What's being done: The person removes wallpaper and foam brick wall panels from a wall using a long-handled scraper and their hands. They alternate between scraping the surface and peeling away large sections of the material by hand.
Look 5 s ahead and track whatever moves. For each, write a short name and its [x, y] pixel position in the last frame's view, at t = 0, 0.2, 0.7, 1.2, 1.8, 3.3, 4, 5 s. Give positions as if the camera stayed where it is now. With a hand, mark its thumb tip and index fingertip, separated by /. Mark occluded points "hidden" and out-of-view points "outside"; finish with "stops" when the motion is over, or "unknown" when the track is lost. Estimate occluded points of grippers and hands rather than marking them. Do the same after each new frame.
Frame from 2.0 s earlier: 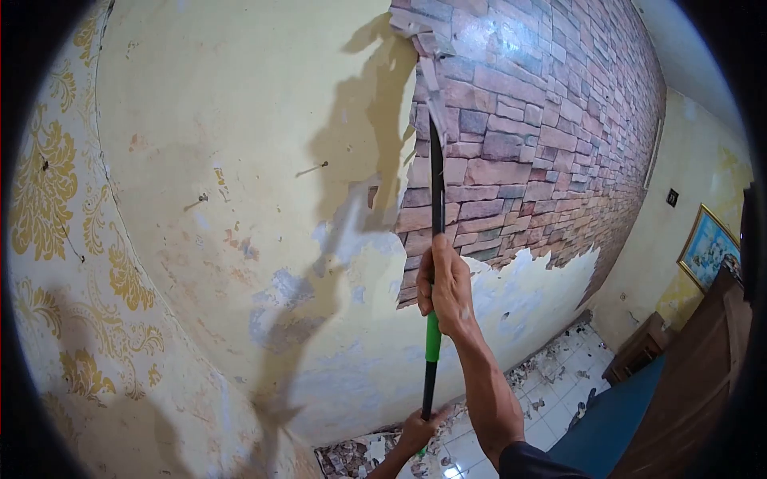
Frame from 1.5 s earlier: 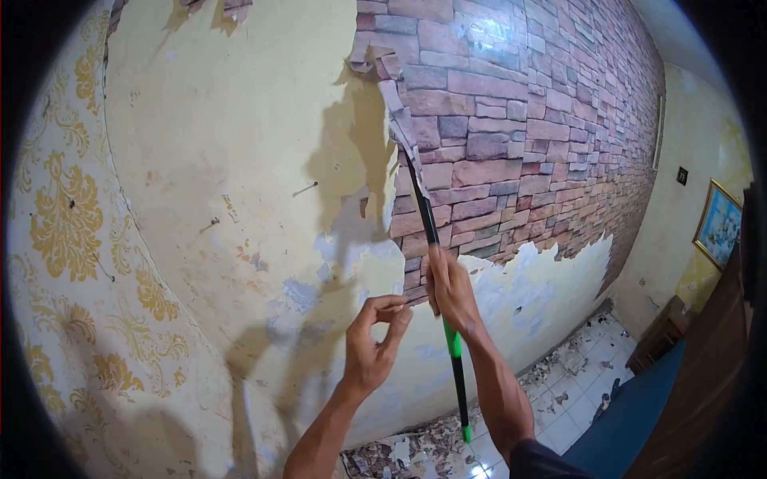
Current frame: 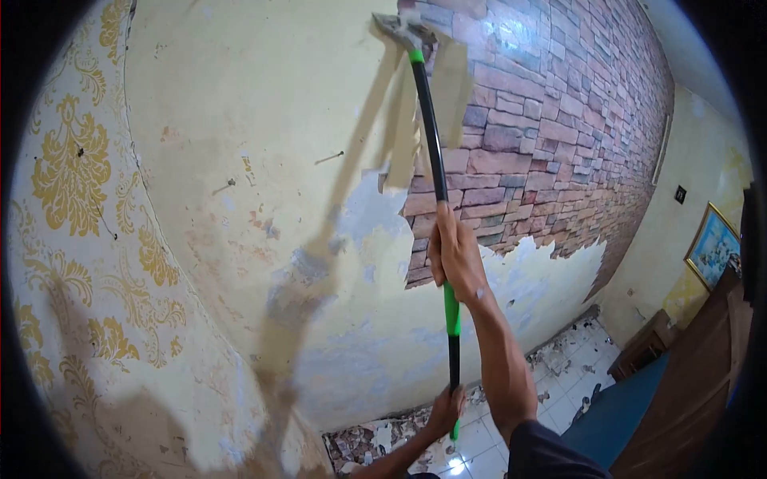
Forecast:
long-handled black and green scraper: [441, 199] [448, 216] [511, 373] [523, 392] [444, 318] [412, 325] [419, 288] [436, 283]
crumpled brick wallpaper strip: [441, 90] [450, 106] [442, 398] hidden hidden hidden hidden hidden
small brick wallpaper scrap: hidden hidden [429, 23] [364, 25] [387, 369] hidden hidden hidden
left hand: [461, 388]/[464, 400] [462, 387]/[453, 381] [430, 67]/[444, 26] [356, 12]/[354, 13] [372, 365]/[375, 356] [413, 417]/[410, 418] [421, 405]/[415, 409] [443, 393]/[438, 407]
right hand: [445, 208]/[438, 247] [460, 227]/[450, 260] [512, 377]/[502, 393] [524, 393]/[511, 408] [446, 328]/[440, 347] [409, 328]/[402, 346] [422, 297]/[411, 320] [444, 276]/[433, 303]

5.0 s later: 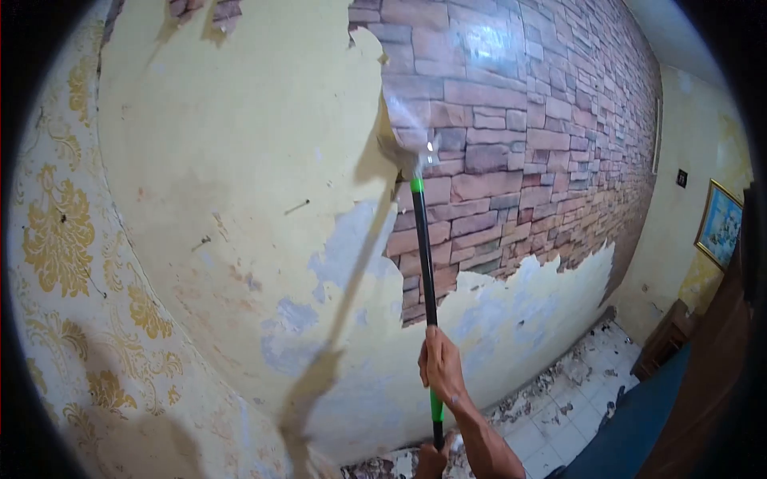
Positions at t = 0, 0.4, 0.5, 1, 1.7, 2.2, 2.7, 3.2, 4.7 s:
long-handled black and green scraper: [431, 321] [433, 287] [433, 300] [441, 263] [455, 130] [493, 224] [517, 362] [569, 419] [548, 421]
wide brick wallpaper strip: [409, 105] [413, 100] [412, 106] [419, 81] [427, 45] [411, 55] [405, 69] [422, 40] outside
left hand: [450, 429]/[446, 443] [458, 416]/[457, 429] [457, 420]/[453, 433] [466, 409]/[469, 412] [472, 326]/[478, 343] [430, 365]/[432, 349] [425, 73]/[352, 51] [424, 34]/[391, 41] outside
right hand: [433, 318]/[424, 345] [437, 288]/[429, 319] [435, 297]/[426, 326] [446, 260]/[435, 300] [450, 103]/[448, 158] [499, 215]/[486, 261] [521, 370]/[507, 393] [566, 427]/[550, 440] [548, 428]/[536, 442]

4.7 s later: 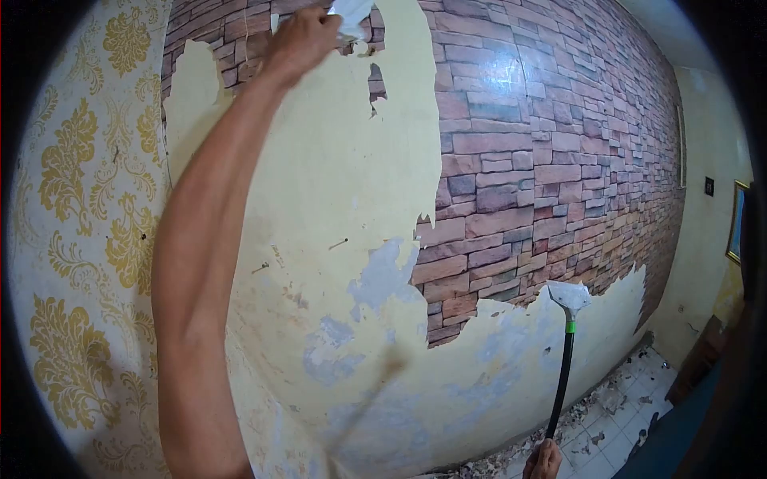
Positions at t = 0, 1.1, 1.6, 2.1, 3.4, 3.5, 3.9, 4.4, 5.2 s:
long-handled black and green scraper: [550, 435] [528, 426] [558, 447] [571, 442] [559, 437] [560, 439] [541, 416] [432, 300] [431, 284]
wide brick wallpaper strip: [349, 17] [420, 477] hidden hidden hidden hidden hidden hidden hidden
small curled wallpaper scrap: hidden [358, 37] [368, 29] [365, 33] [322, 54] [321, 117] [405, 335] hidden hidden
left hand: [328, 29]/[319, 39] [428, 439]/[426, 417] [398, 58]/[379, 35] [358, 30]/[350, 30] [327, 78]/[335, 84] [336, 124]/[347, 135] [387, 313]/[393, 310] [407, 410]/[406, 394] [449, 454]/[449, 465]
right hand: [550, 442]/[538, 455] [526, 431]/[514, 448] [552, 455]/[541, 466] [567, 449]/[552, 463] [557, 445]/[544, 460] [558, 444]/[545, 460] [538, 423]/[526, 434] [433, 307]/[431, 332] [422, 287]/[416, 313]

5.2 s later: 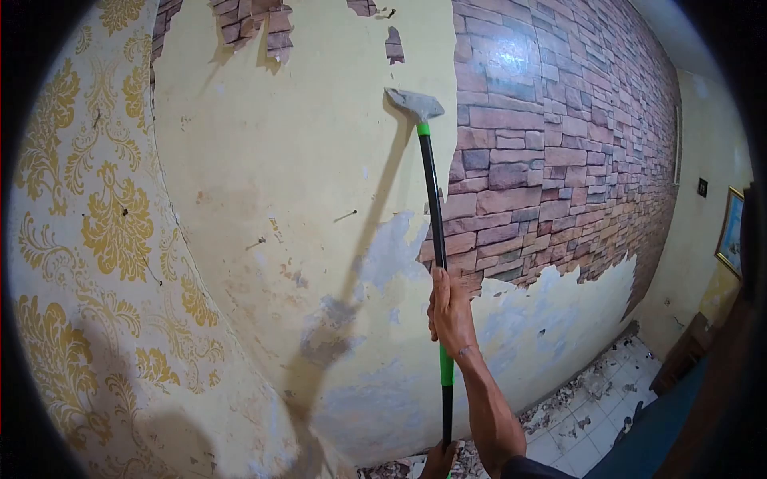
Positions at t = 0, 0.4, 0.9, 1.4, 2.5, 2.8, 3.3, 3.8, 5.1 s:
long-handled black and green scraper: [440, 261] [447, 235] [448, 184] [432, 200] [389, 123] [389, 159] [391, 152] [394, 119] [390, 128]
left hand: [454, 439]/[454, 449] [463, 427]/[461, 437] [466, 410]/[464, 421] [470, 426]/[468, 419] [455, 395]/[457, 401] [445, 407]/[447, 413] [443, 405]/[445, 412] [449, 402]/[451, 409] [428, 423]/[444, 424]
right hand: [440, 265]/[430, 292] [448, 238]/[441, 268] [451, 200]/[445, 237] [430, 208]/[426, 244] [383, 114]/[385, 163] [380, 132]/[384, 181] [380, 128]/[386, 178] [384, 87]/[386, 141] [396, 192]/[417, 149]

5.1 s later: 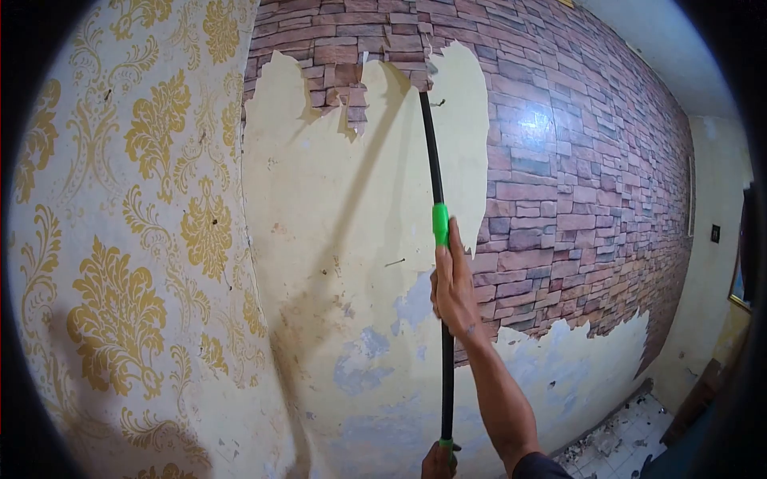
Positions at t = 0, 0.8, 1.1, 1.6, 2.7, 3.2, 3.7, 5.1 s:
long-handled black and green scraper: [439, 199] [431, 150] [428, 79] [438, 104] [447, 8] outside outside [463, 34]
long brick wallpaper strip: [410, 54] [407, 44] [407, 39] [411, 33] [407, 39] [408, 33] [405, 30] [401, 51]
left hand: [443, 439]/[456, 443] [440, 416]/[458, 415] [451, 336]/[465, 337] [472, 371]/[485, 375] [492, 130]/[516, 158] [497, 144]/[517, 172] [481, 150]/[494, 177] [422, 96]/[403, 107]
right hand: [442, 243]/[457, 216] [442, 287]/[455, 253] [442, 188]/[449, 162] [453, 225]/[464, 195] [440, 31]/[437, 22] [443, 37]/[442, 26] [436, 43]/[436, 34] [475, 103]/[476, 90]

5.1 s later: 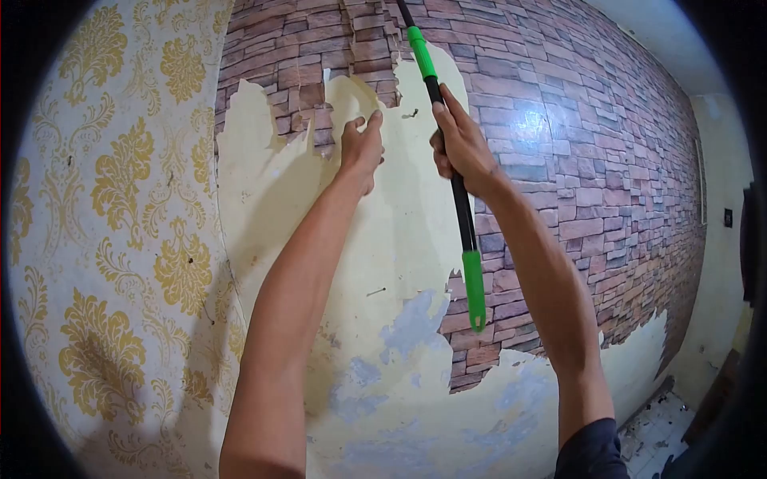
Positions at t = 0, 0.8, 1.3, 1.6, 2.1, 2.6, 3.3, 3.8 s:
long-handled black and green scraper: [415, 31] [539, 219] [570, 283] [606, 305] [613, 321] [606, 313] [630, 321] [632, 290]
long brick wallpaper strip: [369, 62] [362, 18] [346, 16] hidden hidden hidden [355, 37] [339, 438]
left hand: [382, 110]/[369, 124] [329, 54]/[330, 59] [338, 18]/[327, 3] [251, 13]/[267, 10] [323, 15]/[290, 2] outside [371, 29]/[369, 21] outside/[319, 457]
right hand: [437, 109]/[442, 93] [536, 392]/[552, 356] [537, 435]/[557, 408] [555, 454]/[563, 438] [559, 461]/[572, 444] [552, 459]/[563, 440] [564, 473]/[584, 451] [569, 458]/[593, 433]

